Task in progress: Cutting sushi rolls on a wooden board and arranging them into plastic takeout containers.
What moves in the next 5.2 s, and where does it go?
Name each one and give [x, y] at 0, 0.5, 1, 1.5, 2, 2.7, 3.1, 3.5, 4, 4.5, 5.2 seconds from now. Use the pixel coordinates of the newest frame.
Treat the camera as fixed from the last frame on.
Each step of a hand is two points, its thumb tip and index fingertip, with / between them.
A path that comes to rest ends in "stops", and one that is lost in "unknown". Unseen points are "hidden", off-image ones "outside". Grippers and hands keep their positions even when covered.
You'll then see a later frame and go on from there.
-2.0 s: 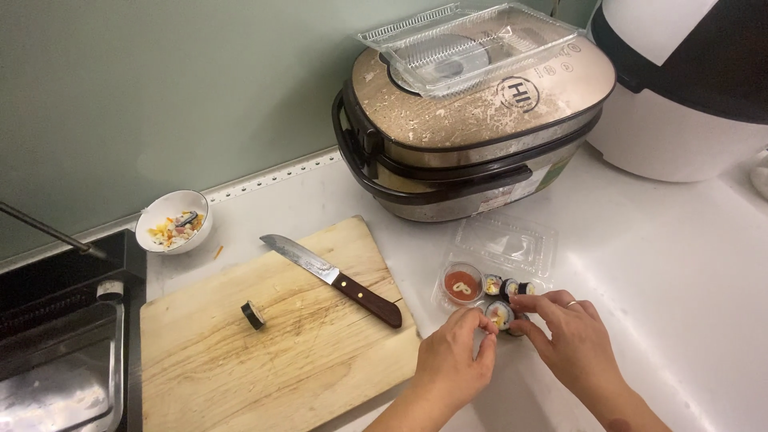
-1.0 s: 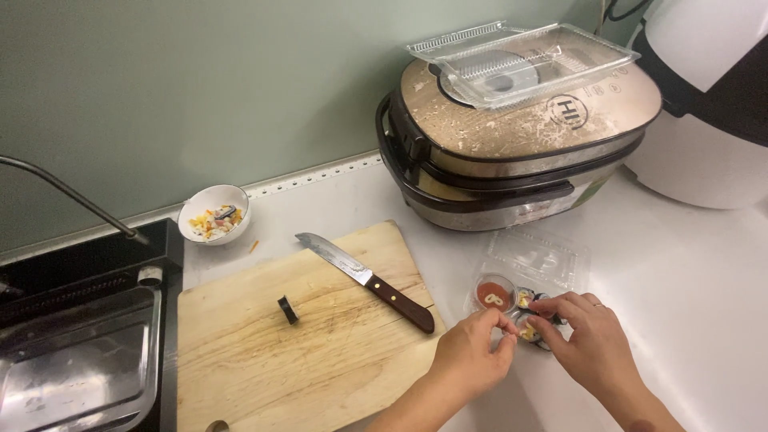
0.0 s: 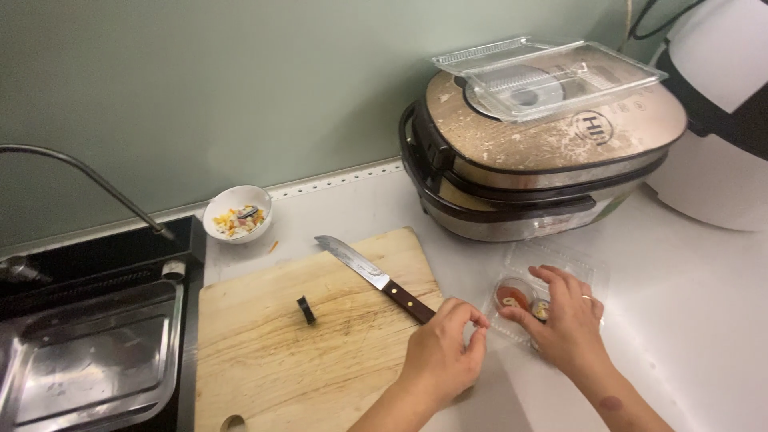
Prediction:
sushi roll slice: [306, 310] [306, 310] [366, 346] [371, 341] [387, 336] [401, 338] [461, 331] [532, 335] [529, 333] stops
left hand: [482, 332]/[481, 326] [262, 321]/[260, 298] [313, 329]/[311, 314] [355, 348]/[355, 324] [371, 336]/[374, 316] [386, 353]/[384, 315] [446, 344]/[442, 304] [524, 348]/[515, 313] [522, 347]/[511, 313] [519, 343]/[509, 317] [522, 340]/[512, 314]
right hand: [504, 314]/[535, 271] [317, 327]/[303, 287] [360, 380]/[355, 317] [385, 355]/[381, 312] [403, 363]/[394, 311] [413, 360]/[404, 315] [473, 352]/[484, 300] [545, 355]/[561, 299] [546, 350]/[546, 291] [538, 344]/[544, 295] [547, 339]/[553, 301]

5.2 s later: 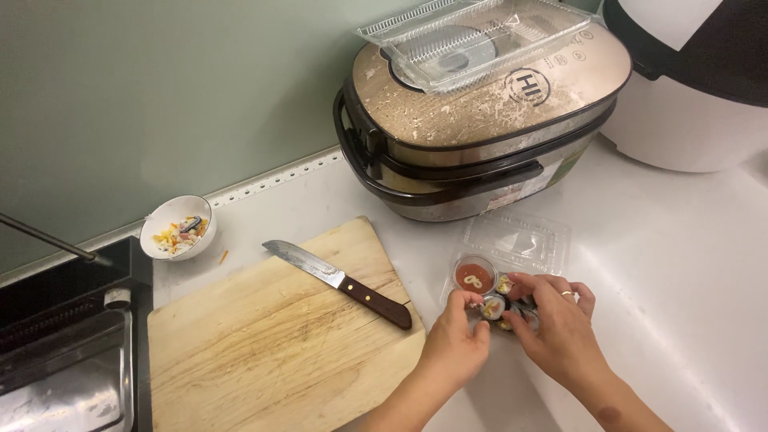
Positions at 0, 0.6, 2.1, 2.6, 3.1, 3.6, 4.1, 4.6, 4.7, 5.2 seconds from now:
clear plastic takeout container with sushi and sauce: [509, 276] [509, 276] [571, 298] [757, 336] outside outside outside outside outside outside
sushi roll slice: [492, 307] [491, 307] [557, 322] [731, 350] [756, 322] [762, 306] outside outside outside outside
sushi roll slice: [506, 322] [506, 322] [582, 334] [758, 373] outside outside outside outside outside outside
left hand: [485, 323]/[474, 297] [477, 328]/[476, 301] [495, 275]/[486, 278] [683, 291]/[667, 297] [725, 269]/[706, 274] [720, 256]/[700, 262] outside outside outside outside
right hand: [510, 318]/[513, 278] [511, 304]/[515, 280] [666, 326]/[670, 301] outside outside outside outside outside outside outside

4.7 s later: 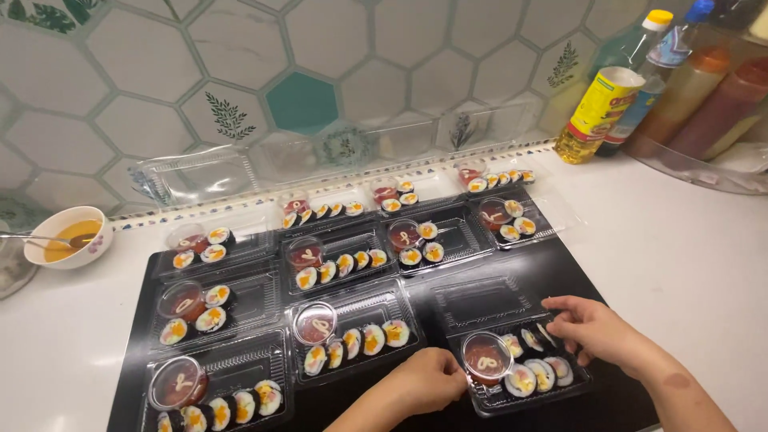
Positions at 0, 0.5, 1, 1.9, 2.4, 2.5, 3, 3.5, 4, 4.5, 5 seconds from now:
clear plastic takeout container with sushi and sauce: [517, 354] [507, 362] [503, 359] [496, 324] [491, 314] [488, 312] [492, 317] [499, 313] [495, 313] [491, 331] [491, 331]
sushi roll slice: [520, 380] [507, 392] [508, 395] [494, 347] [489, 335] [487, 332] [490, 336] [497, 331] [494, 331] [493, 348] [493, 348]
sushi roll slice: [540, 376] [526, 386] [526, 389] [512, 340] [506, 329] [505, 325] [507, 330] [515, 325] [512, 325] [512, 343] [512, 343]
left hand: [466, 379]/[456, 392] [434, 290]/[434, 268] [438, 286]/[449, 264] [440, 273]/[449, 252] [444, 276]/[454, 256] [447, 277]/[454, 258] [442, 281]/[451, 262] [421, 321]/[414, 293] [412, 387]/[395, 346] [386, 400]/[380, 388] [299, 418]/[270, 383]
right hand: [547, 325]/[545, 306] [537, 336]/[535, 314] [535, 337]/[538, 318] [520, 296]/[529, 276] [517, 286]/[527, 272] [514, 283]/[526, 271] [519, 288]/[530, 279] [528, 290]/[532, 277] [525, 288]/[527, 272] [538, 288]/[543, 280] [502, 298]/[501, 263]

